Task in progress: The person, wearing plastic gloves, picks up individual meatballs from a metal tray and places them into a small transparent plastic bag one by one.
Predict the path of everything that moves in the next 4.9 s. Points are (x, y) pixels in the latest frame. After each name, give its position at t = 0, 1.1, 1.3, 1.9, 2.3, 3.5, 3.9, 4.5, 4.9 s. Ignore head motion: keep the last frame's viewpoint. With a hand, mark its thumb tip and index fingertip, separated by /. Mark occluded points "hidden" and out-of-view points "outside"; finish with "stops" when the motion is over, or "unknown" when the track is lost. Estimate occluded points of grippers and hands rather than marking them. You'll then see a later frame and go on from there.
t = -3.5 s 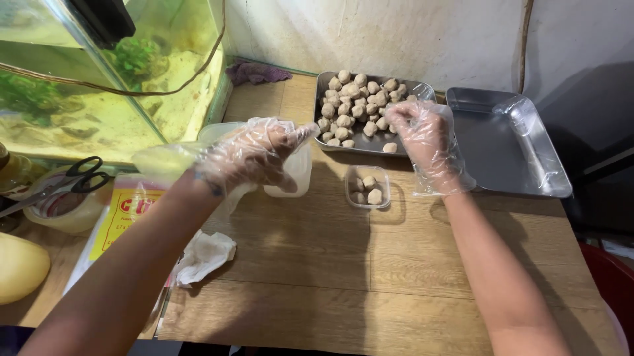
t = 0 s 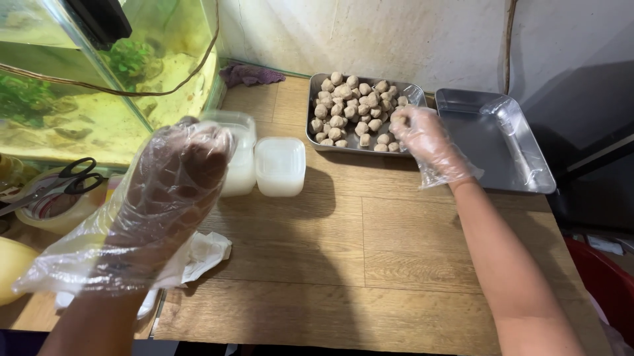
small clear plastic tub: (229, 135) (363, 192) (361, 194) (360, 195) (359, 194) stops
round meatball: hidden hidden hidden (391, 124) (382, 165) hidden hidden hidden hidden
left hand: (208, 161)/(212, 143) (357, 219)/(362, 203) (358, 222)/(354, 195) (351, 212)/(344, 196) (353, 207)/(341, 202) (351, 210)/(368, 193) (356, 205)/(361, 196) (354, 204)/(359, 202) (353, 207)/(362, 204)
right hand: (394, 123)/(392, 126) (356, 167)/(354, 171) (378, 128)/(381, 126) (390, 126)/(389, 124) (379, 136)/(377, 133) (338, 130)/(348, 131) (337, 129)/(352, 135) (370, 136)/(374, 142) (383, 142)/(384, 134)

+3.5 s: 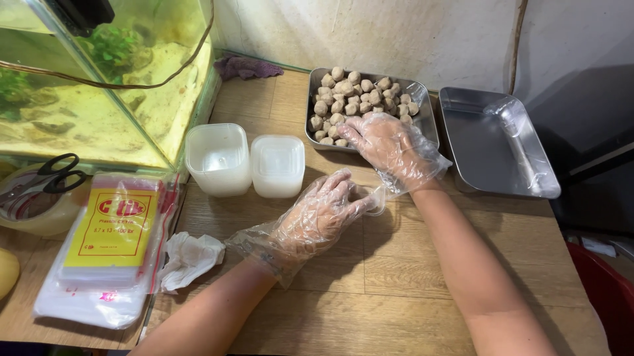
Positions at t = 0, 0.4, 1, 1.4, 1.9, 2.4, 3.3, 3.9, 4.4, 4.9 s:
clear square plastic lid: (277, 158) (277, 158) (277, 158) (277, 158) (277, 158) (277, 158) (277, 158) (282, 160) (316, 124) (368, 149)
round meatball: hidden hidden hidden (391, 133) (367, 189) (364, 192) (363, 192) (363, 192) (363, 192) hidden
left hand: (353, 213)/(371, 197) (359, 208)/(365, 199) (358, 209)/(363, 206) (356, 211)/(366, 208) (359, 212)/(368, 203) (361, 219)/(356, 197) (346, 180)/(346, 177) (299, 184)/(294, 139) (318, 167)/(336, 96) (368, 183)/(343, 109)
right hand: (342, 129)/(351, 131) (341, 129)/(355, 136) (374, 136)/(377, 143) (390, 144)/(390, 136) (386, 130)/(390, 124) (380, 145)/(382, 130) (389, 127)/(389, 140) (386, 120)/(390, 122) (391, 116)/(382, 98) (366, 198)/(352, 123)

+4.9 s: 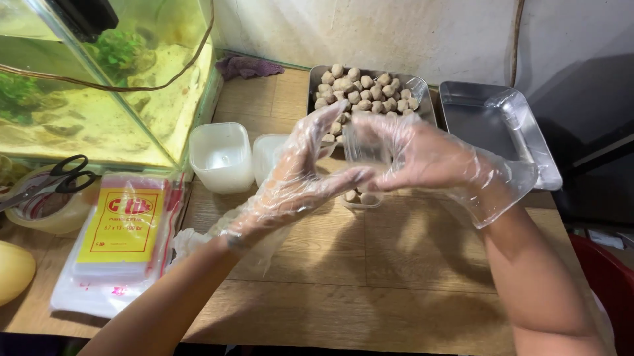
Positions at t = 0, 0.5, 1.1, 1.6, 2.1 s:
clear square plastic lid: (367, 144) (362, 181) hidden hidden hidden
left hand: (366, 177)/(341, 105) (357, 188)/(351, 164) (487, 250)/(476, 257) (270, 122)/(265, 149) (250, 180)/(198, 186)
right hand: (366, 192)/(351, 119) (355, 210)/(350, 164) (414, 163)/(446, 112) (413, 101)/(410, 107) (372, 141)/(372, 130)

